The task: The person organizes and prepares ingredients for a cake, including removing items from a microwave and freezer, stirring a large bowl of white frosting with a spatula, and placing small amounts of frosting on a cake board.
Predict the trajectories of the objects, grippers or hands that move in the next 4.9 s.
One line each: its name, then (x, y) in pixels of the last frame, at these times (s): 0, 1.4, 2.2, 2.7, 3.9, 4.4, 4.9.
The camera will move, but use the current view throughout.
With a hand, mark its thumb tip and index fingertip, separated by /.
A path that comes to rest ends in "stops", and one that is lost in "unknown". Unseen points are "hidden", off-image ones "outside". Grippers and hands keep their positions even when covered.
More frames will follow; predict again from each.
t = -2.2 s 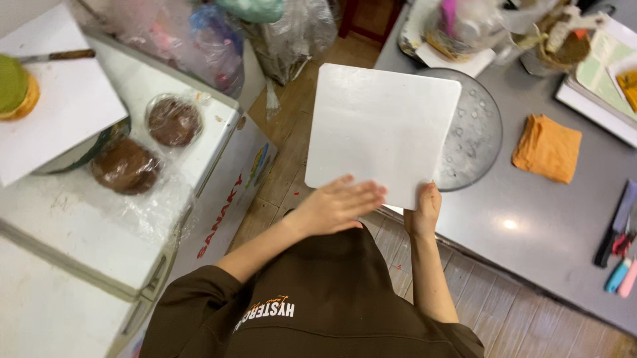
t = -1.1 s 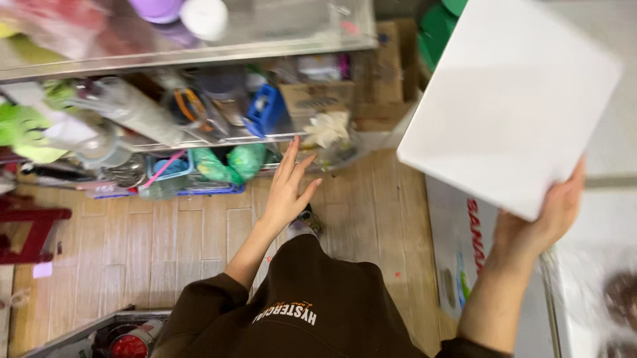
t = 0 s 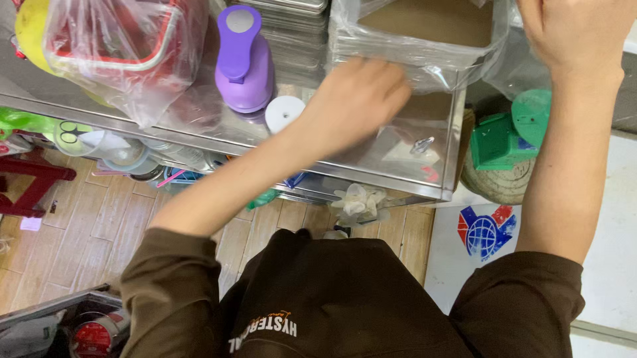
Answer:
white square cake board: hidden outside (421, 27) (448, 57) hidden hidden hidden
white square cake board: hidden hidden (361, 151) (513, 278) outside outside outside
left hand: (385, 107)/(388, 97) (491, 61)/(499, 37) (290, 187)/(288, 179) (389, 255)/(394, 251) outside outside outside
right hand: outside/(546, 7) outside (477, 88)/(486, 44) outside outside outside outside

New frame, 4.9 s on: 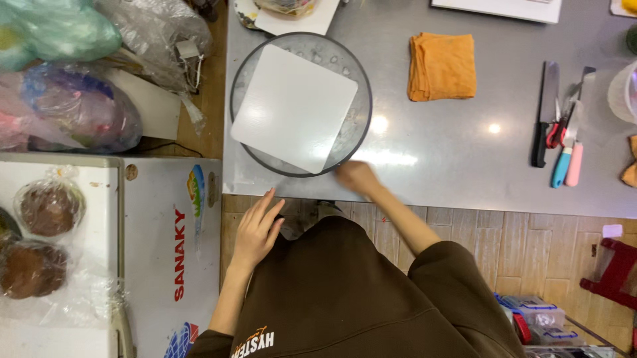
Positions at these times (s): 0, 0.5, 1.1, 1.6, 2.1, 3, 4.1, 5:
folded orange cloth: (443, 67) (443, 67) (439, 69) (376, 146) (366, 191) (421, 144) (429, 61) hidden
left hand: (282, 220)/(280, 200) (309, 218)/(314, 202) (308, 216)/(313, 200) (327, 150)/(350, 131) (366, 173)/(384, 152) (378, 192)/(381, 158) (235, 256)/(216, 243) outside
right hand: (335, 173)/(340, 173) (280, 221)/(272, 215) (455, 75)/(472, 75) (371, 186)/(372, 168) (355, 201)/(369, 160) (458, 163)/(425, 133) (417, 63)/(425, 47) (94, 343)/(87, 334)

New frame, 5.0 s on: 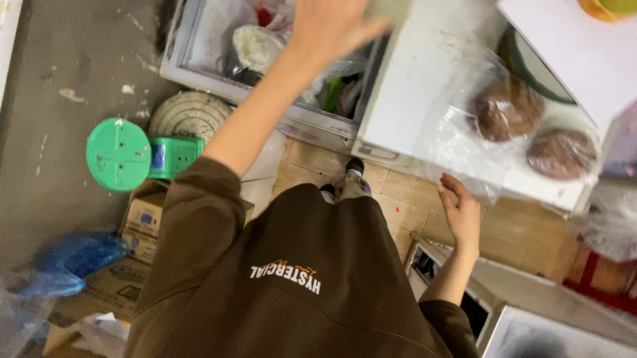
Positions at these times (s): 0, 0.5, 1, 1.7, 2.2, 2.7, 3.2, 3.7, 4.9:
white chest freezer lid: (388, 12) outside outside outside (424, 35) (289, 34) hidden hidden hidden
metal bowl of white frosting: (259, 52) (259, 52) (254, 49) (300, 32) (449, 288) outside outside outside outside
pink-handled frosting spatula: hidden (300, 61) (300, 61) (363, 14) (500, 314) outside outside outside outside
left hand: (372, 28)/(358, 18) (236, 64)/(228, 58) (205, 106)/(201, 97) (210, 27)/(212, 20) (527, 136)/(545, 89) (331, 167)/(324, 128) outside/(470, 350) outside outside
right hand: (441, 189)/(446, 176) (332, 142)/(329, 122) (239, 57)/(240, 73) (345, 46)/(319, 57) outside/(407, 312) outside outside outside outside

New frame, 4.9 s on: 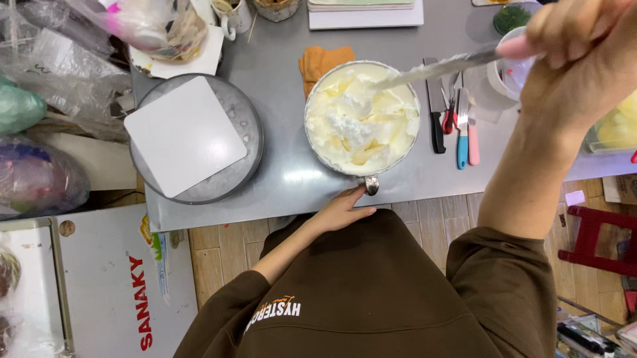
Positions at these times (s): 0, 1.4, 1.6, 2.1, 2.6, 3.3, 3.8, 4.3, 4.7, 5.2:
pink-handled frosting spatula: (488, 55) (431, 130) (452, 74) (422, 28) (383, 103) (399, 40) (382, 54) stops
pink-handled flat palette knife: (473, 127) (473, 127) (473, 127) (473, 127) (473, 127) (473, 127) (475, 121) (477, 114) (564, 129) (468, 152)
left hand: (371, 211)/(368, 185) (370, 196)/(367, 192) (369, 197)/(367, 188) (366, 197)/(365, 189) (367, 198)/(365, 191) (366, 199)/(363, 194) (365, 199)/(365, 188) (363, 199)/(362, 189) (336, 189)/(334, 180) (370, 206)/(365, 189)
right hand: (624, 9)/(566, 48) (489, 156)/(471, 154) (547, 53)/(510, 67) outside/(456, 5) (386, 94)/(380, 112) outside/(412, 10) (469, 57)/(468, 57) (465, 141)/(477, 128) (544, 152)/(534, 152) (486, 146)/(469, 140)

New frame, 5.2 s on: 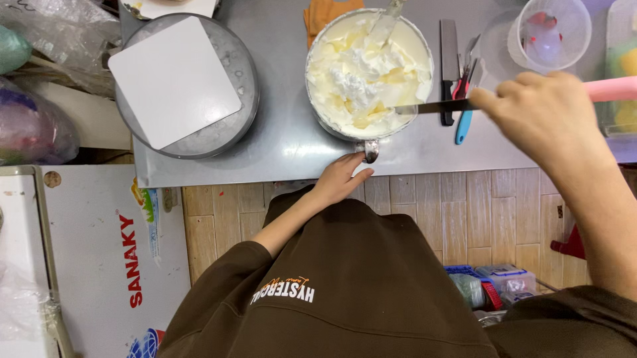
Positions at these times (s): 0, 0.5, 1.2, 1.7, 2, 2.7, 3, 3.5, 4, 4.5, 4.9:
pink-handled flat palette knife: (488, 101) (445, 108) (400, 164) (243, 142) (167, 101) (150, 95) (175, 89) (294, 110) (325, 186) (104, 200) outside
left hand: (370, 171)/(365, 155) (370, 171)/(365, 154) (388, 176)/(387, 157) (218, 147)/(220, 143) (156, 113)/(126, 90) (154, 111)/(131, 87) (155, 111)/(133, 87) (152, 109)/(128, 85) (157, 114)/(132, 86) (133, 216)/(96, 215) outside
right hand: (505, 104)/(487, 96) (460, 112)/(443, 102) (417, 177)/(414, 165) (294, 167)/(284, 150) (236, 121)/(226, 107) (226, 113)/(215, 98) (242, 114)/(234, 98) (317, 157)/(321, 136) (312, 235)/(330, 218) (180, 199)/(186, 200) (103, 210)/(111, 211)

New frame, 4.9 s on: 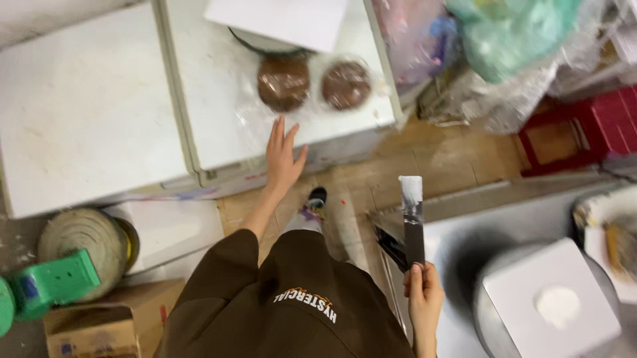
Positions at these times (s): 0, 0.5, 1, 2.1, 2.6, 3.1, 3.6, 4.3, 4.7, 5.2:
pink-handled flat palette knife: (414, 239) (359, 154) (364, 149) (370, 138) (372, 128) (419, 232) outside outside hidden hidden
green sponge cake layer: hidden outside outside (283, 18) stops
bagged brown and green cake: (345, 85) (345, 85) (345, 85) (345, 85) (345, 85) (371, 78) (438, 119) (386, 99) (362, 90) (560, 72)
left hand: (305, 144)/(297, 124) outside outside (263, 121)/(242, 101) (309, 119)/(311, 102) (370, 101)/(374, 55) (404, 94)/(442, 112) (370, 93)/(373, 95) (364, 84)/(340, 69) (574, 44)/(561, 37)
right hand: (414, 267)/(409, 265) (369, 200)/(367, 199) (371, 196)/(369, 196) (360, 176)/(368, 189) (361, 161)/(364, 173) (389, 246)/(388, 256) (437, 351)/(434, 357) (426, 255)/(437, 248) (476, 139)/(478, 135) (610, 68)/(562, 73)

